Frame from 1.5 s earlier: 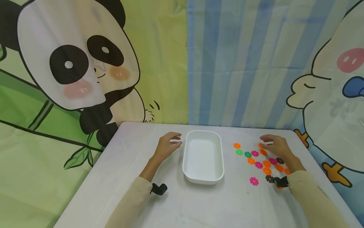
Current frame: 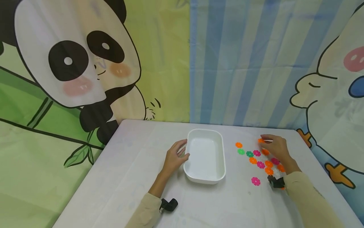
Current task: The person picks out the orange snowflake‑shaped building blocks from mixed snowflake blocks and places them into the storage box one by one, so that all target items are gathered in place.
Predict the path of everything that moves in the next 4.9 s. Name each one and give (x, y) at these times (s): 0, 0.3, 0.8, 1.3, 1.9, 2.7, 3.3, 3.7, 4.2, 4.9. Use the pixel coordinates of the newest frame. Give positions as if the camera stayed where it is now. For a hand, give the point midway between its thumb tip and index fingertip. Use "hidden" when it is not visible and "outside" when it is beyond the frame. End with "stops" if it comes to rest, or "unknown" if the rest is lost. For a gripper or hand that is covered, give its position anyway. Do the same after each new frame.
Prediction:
orange snowflake block: (260, 141) (251, 131) (217, 121) (197, 129) (194, 141) stops
right hand: (260, 140) (250, 130) (215, 120) (195, 129) (192, 140) (193, 142) (192, 135) (211, 125) (237, 140) (238, 145)

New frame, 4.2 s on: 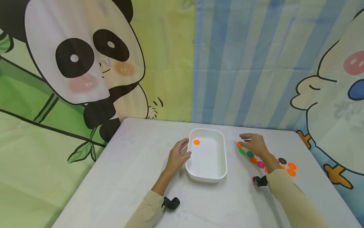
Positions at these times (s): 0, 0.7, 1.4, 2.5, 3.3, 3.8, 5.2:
orange snowflake block: (239, 145) (239, 145) (238, 144) (222, 133) (196, 141) (195, 145) (194, 147)
right hand: (238, 140) (238, 145) (236, 144) (221, 133) (195, 141) (194, 146) (194, 145)

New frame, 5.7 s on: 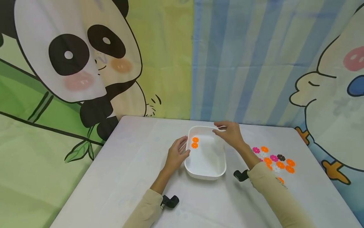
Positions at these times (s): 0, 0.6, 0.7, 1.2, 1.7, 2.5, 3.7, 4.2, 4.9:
orange snowflake block: (264, 149) (264, 149) (264, 149) (264, 149) (265, 149) (266, 149) (245, 134) (210, 135) (193, 148)
right hand: (213, 128) (256, 140) (259, 143) (266, 150) (265, 150) (265, 150) (245, 136) (209, 137) (193, 148)

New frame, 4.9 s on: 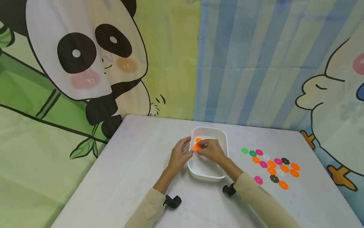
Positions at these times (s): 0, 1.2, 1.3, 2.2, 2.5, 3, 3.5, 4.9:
right hand: (196, 148) (196, 153) (196, 153) (237, 144) (252, 153) (256, 159) (256, 159) (250, 158)

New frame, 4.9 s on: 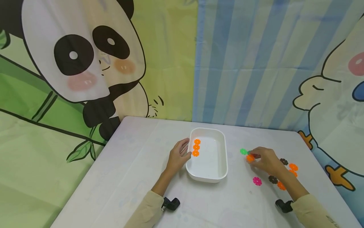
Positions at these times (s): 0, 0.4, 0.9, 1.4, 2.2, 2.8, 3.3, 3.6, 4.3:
orange snowflake block: (250, 158) (238, 149) (212, 147) (199, 152) (196, 160) stops
right hand: (249, 159) (237, 150) (211, 148) (198, 153) (195, 160) (194, 161) (211, 148) (247, 148) (297, 167)

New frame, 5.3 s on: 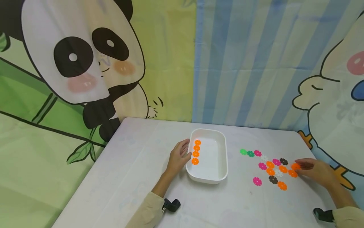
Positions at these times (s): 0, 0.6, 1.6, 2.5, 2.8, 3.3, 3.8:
orange snowflake block: (296, 167) (296, 167) (269, 145) (205, 152) (197, 161) (193, 168) (193, 168)
right hand: (295, 169) (295, 171) (270, 147) (205, 154) (197, 162) (192, 169) (192, 169)

